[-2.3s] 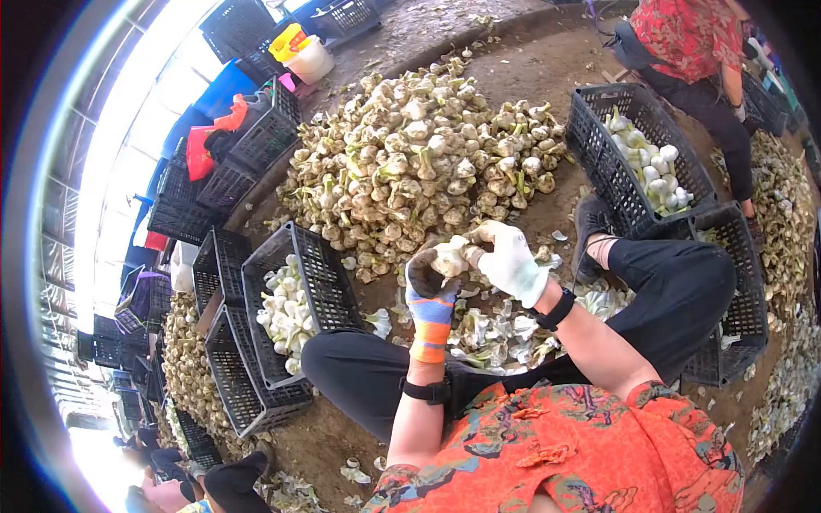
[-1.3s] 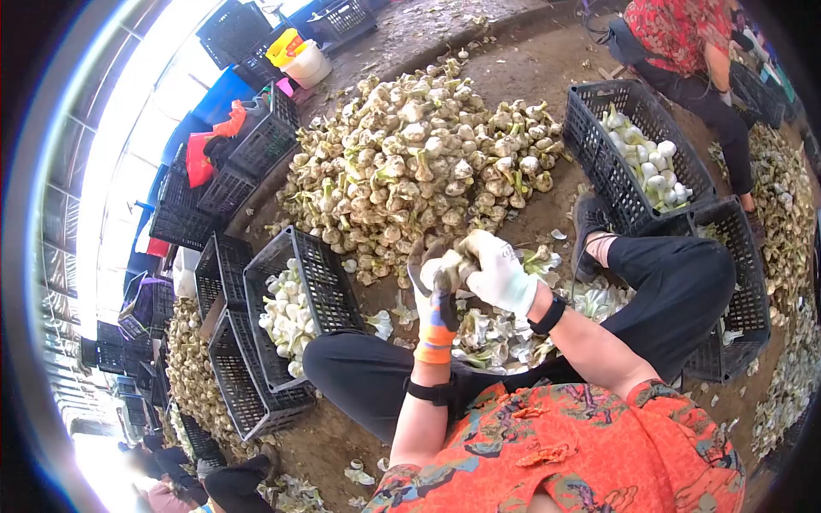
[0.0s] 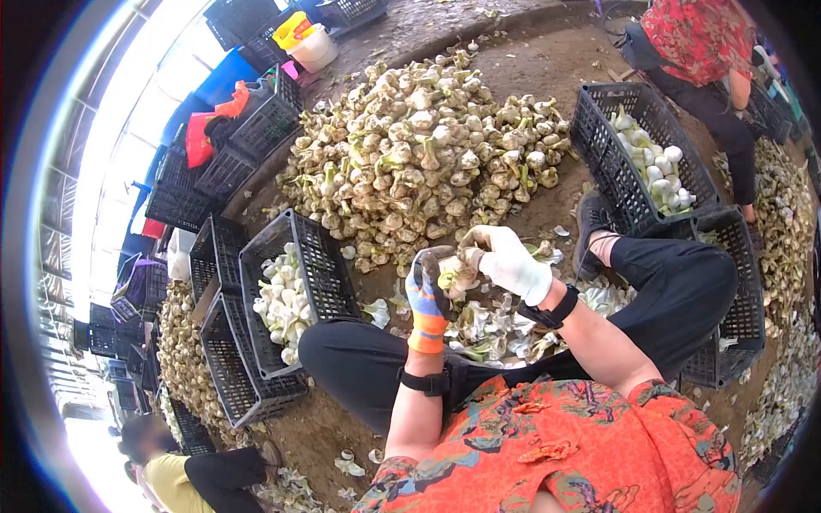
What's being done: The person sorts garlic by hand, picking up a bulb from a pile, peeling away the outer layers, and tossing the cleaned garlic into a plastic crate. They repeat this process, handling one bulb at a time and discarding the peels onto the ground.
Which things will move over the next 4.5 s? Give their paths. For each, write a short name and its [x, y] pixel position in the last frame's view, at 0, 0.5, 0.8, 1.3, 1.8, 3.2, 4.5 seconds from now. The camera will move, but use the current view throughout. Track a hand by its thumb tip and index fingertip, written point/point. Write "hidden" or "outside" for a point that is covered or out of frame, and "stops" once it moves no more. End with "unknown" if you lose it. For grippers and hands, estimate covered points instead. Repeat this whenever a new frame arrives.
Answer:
garlic bulb: [455, 273] [461, 245] [462, 255] [453, 254] [461, 235] [450, 259] [355, 261]
left hand: [424, 256]/[443, 251] [472, 263]/[447, 225] [449, 267]/[448, 250] [427, 257]/[425, 252] [452, 257]/[445, 245] [424, 253]/[423, 248] [342, 263]/[356, 249]
right hand: [466, 254]/[464, 252] [478, 241]/[464, 222] [468, 251]/[456, 231] [465, 256]/[454, 235] [480, 243]/[472, 215] [462, 264]/[448, 233] [520, 243]/[518, 231]

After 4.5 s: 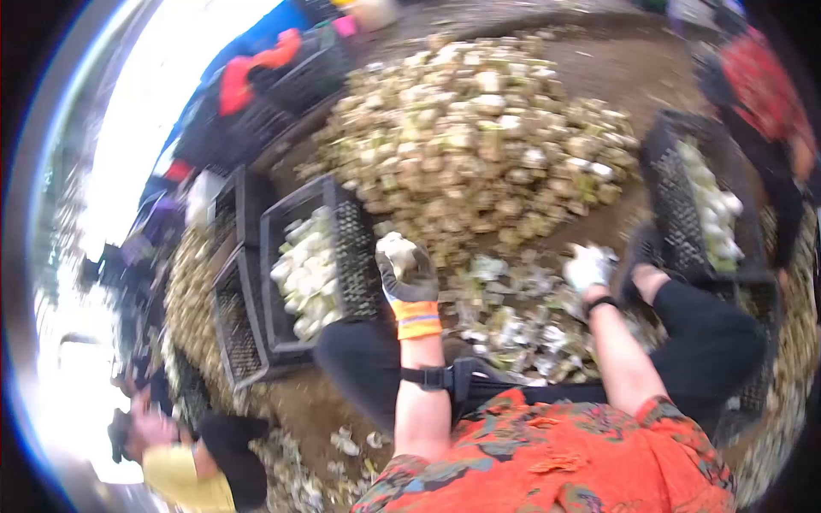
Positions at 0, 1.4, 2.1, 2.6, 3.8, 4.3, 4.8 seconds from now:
garlic bulb: hidden [500, 273] [489, 282] [499, 291] hidden hidden hidden
garlic bulb: hidden hidden hidden hidden hidden [469, 238] [483, 267]
left hand: [384, 255]/[401, 240] [492, 285]/[482, 256] [502, 295]/[487, 249] [510, 303]/[494, 250] [438, 233]/[421, 219] [478, 261]/[451, 232] [486, 289]/[463, 255]
right hand: [572, 262]/[572, 248] [522, 275]/[520, 260] [543, 261]/[542, 253] [519, 285]/[521, 268] [489, 146]/[496, 136] [462, 240]/[462, 229] [502, 279]/[490, 256]

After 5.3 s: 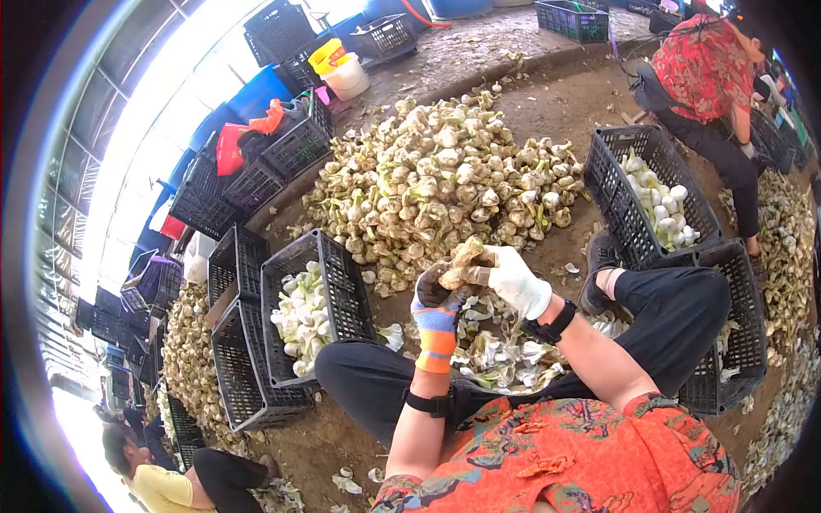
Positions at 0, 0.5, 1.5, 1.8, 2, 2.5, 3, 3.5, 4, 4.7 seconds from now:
garlic bulb: [459, 268] [464, 267] [444, 282] [447, 276] [443, 275] [443, 281] [391, 285] [268, 330] hidden hidden
garlic bulb: hidden hidden hidden hidden hidden hidden hidden hidden [427, 257] [459, 269]
left hand: [465, 289]/[442, 265] [453, 271]/[453, 256] [454, 294]/[439, 277] [457, 296]/[431, 263] [450, 294]/[438, 272] [416, 287]/[429, 265] [366, 289]/[377, 273] [284, 312]/[284, 308] [436, 267]/[415, 243] [463, 280]/[443, 255]
right hand: [463, 275]/[456, 266] [483, 269]/[473, 259] [470, 275]/[459, 271] [472, 259]/[470, 257] [459, 274]/[452, 273] [473, 263]/[464, 255] [467, 271]/[473, 255] [426, 208]/[428, 201] [432, 242]/[431, 237] [474, 271]/[462, 255]

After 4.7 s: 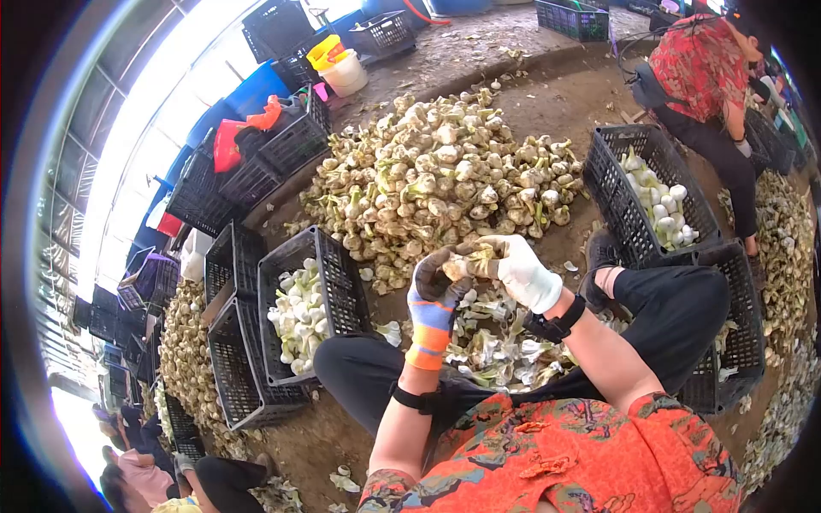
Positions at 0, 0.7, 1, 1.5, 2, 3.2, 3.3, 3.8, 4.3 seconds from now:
garlic bulb: [459, 267] [462, 271] [462, 281] [445, 262] [411, 270] hidden hidden hidden hidden
garlic bulb: hidden hidden hidden hidden hidden [434, 260] [439, 261] [455, 264] [448, 274]
left hand: [462, 278]/[443, 253] [480, 283]/[461, 246] [478, 293]/[451, 246] [442, 269]/[433, 260] [389, 277]/[394, 266] [452, 275]/[419, 254] [457, 277]/[421, 254] [462, 275]/[439, 250] [466, 281]/[448, 256]
right hand: [475, 269]/[461, 253] [511, 252]/[515, 246] [477, 273]/[474, 265] [468, 269]/[465, 260] [487, 274]/[492, 274] [436, 254]/[433, 250] [446, 260]/[438, 251] [479, 268]/[464, 251] [478, 265]/[469, 255]

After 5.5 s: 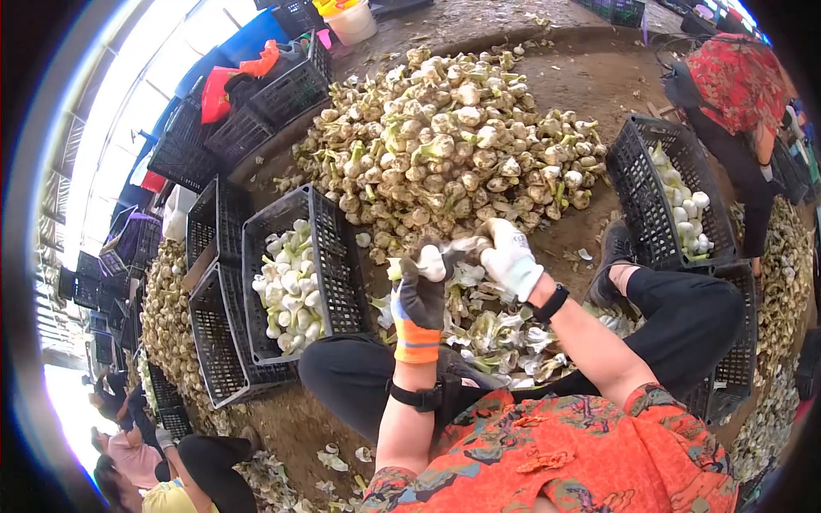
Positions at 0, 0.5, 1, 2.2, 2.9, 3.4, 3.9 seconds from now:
garlic bulb: hidden hidden [434, 237] [513, 268] [487, 253] [439, 241] hidden
left hand: [402, 262]/[416, 246] [328, 259]/[335, 246] [446, 252]/[420, 226] [527, 280]/[504, 232] [495, 267]/[466, 232] [415, 250]/[423, 228] [374, 242]/[384, 232]
right hand: [477, 247]/[481, 243] [431, 202]/[436, 190] [441, 226]/[437, 224] [561, 228]/[553, 222] [511, 259]/[514, 246] [502, 251]/[513, 249] [465, 179]/[466, 168]

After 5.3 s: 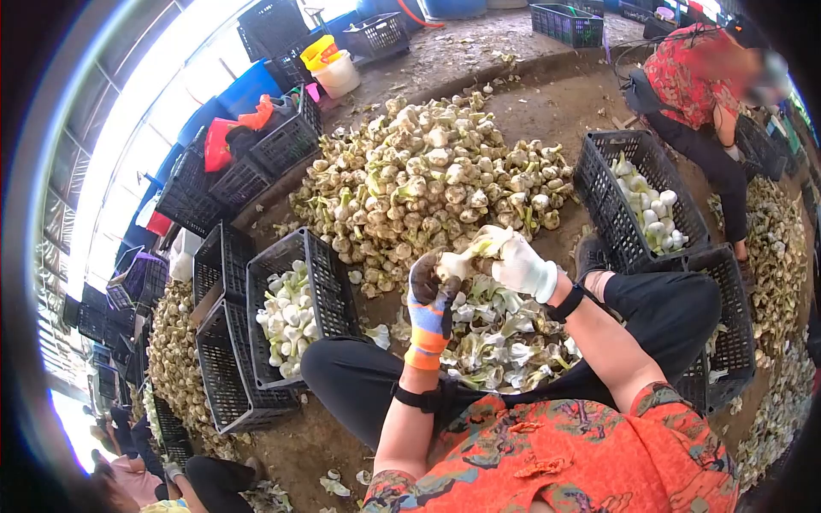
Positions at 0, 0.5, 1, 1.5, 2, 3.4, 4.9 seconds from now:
garlic bulb: [454, 265] [468, 279] [446, 289] [431, 262] [371, 270] hidden hidden
left hand: [450, 278]/[433, 254] [467, 291]/[455, 259] [467, 296]/[433, 249] [435, 282]/[412, 257] [347, 277]/[353, 260] [432, 274]/[414, 248] [438, 275]/[419, 258]
right hand: [483, 263]/[474, 247] [489, 248]/[482, 241] [467, 281]/[460, 271] [451, 266]/[450, 259] [471, 280]/[473, 277] [454, 260]/[444, 245] [456, 268]/[455, 257]

